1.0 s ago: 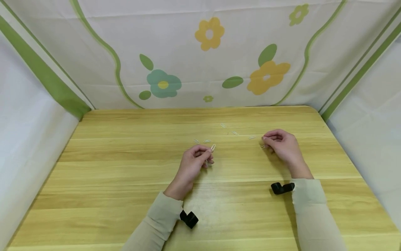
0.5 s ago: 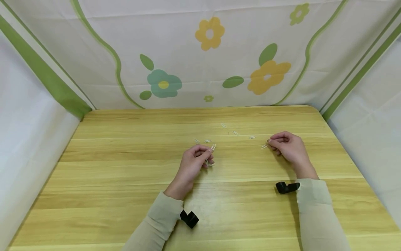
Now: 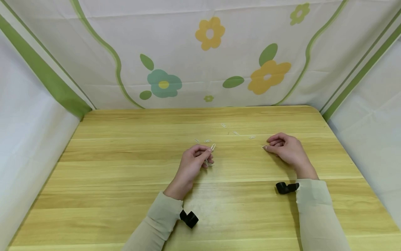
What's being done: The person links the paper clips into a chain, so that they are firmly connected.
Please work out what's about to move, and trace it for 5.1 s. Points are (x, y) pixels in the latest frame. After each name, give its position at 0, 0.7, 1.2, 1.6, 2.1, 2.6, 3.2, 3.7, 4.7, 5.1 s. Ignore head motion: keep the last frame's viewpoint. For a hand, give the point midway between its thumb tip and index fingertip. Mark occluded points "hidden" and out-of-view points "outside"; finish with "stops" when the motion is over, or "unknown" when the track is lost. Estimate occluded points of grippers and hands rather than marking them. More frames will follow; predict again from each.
white paper clip: (264, 147) (263, 148) (263, 148) (261, 147) (251, 145) (237, 148) (223, 152) stops
right hand: (267, 144) (266, 147) (266, 148) (265, 147) (254, 145) (239, 149) (225, 153) stops

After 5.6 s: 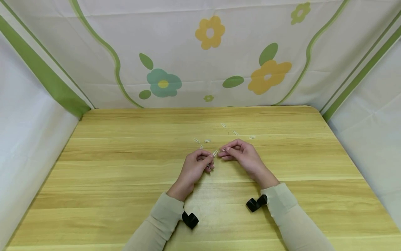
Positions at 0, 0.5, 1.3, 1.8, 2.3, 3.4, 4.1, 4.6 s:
white paper clip chain: (211, 161) (211, 161) (210, 161) (210, 161) (209, 163) (211, 163) (200, 157) (191, 154)
white paper clip: (223, 149) (224, 150) (223, 149) (218, 152) (216, 154) (219, 154) (204, 143) (194, 139)
left hand: (213, 157) (213, 157) (214, 157) (215, 158) (213, 158) (219, 158) (204, 147) (194, 143)
right hand: (225, 149) (224, 146) (223, 148) (219, 150) (217, 153) (222, 149) (220, 150) (203, 149)

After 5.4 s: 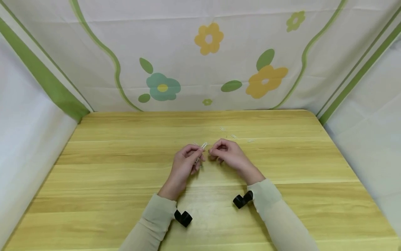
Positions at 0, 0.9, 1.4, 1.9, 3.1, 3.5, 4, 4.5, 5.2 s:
white paper clip chain: (199, 158) (203, 162) (202, 161) (202, 162) (202, 163) (201, 161) (201, 161) (207, 160) (205, 166)
white paper clip: (204, 146) (210, 151) (209, 151) (210, 151) (210, 154) (208, 152) (208, 151) hidden hidden
left hand: (203, 151) (208, 154) (208, 153) (208, 154) (208, 156) (207, 154) (207, 154) (212, 154) (212, 159)
right hand: (210, 152) (219, 151) (218, 149) (219, 148) (214, 153) (213, 152) (216, 149) (219, 147) (215, 151)

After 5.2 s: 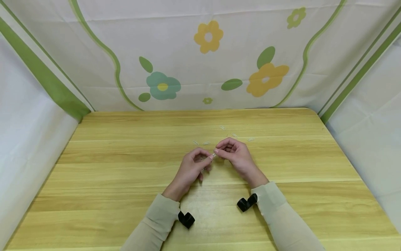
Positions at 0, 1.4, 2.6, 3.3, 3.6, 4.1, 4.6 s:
white paper clip: (251, 139) (251, 139) (248, 143) (248, 136) (243, 138) (236, 142) (231, 145)
right hand: (216, 150) (253, 137) (250, 144) (247, 134) (243, 134) (238, 140) (233, 143)

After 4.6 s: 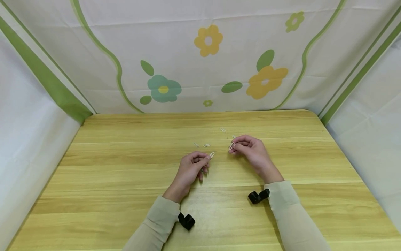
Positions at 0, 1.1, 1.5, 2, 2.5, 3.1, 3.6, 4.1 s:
white paper clip chain: (206, 165) (207, 166) (207, 166) (207, 166) (206, 165) (212, 158) (209, 161) (207, 168)
white paper clip: (231, 146) (219, 153) (218, 154) (215, 156) (215, 155) (223, 149) (216, 156) (214, 156)
right hand: (233, 145) (219, 153) (218, 154) (216, 155) (216, 155) (226, 144) (217, 154) (233, 142)

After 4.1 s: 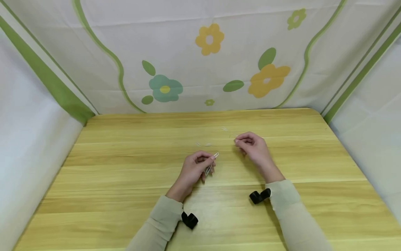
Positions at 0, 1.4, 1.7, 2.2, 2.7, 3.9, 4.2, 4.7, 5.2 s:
white paper clip: (236, 140) (229, 144) (226, 146) (226, 146) (226, 147) (222, 149) (220, 150) (216, 153) (214, 154)
right hand: (235, 141) (231, 145) (229, 146) (227, 146) (227, 146) (224, 147) (220, 148) (216, 152) (214, 154)

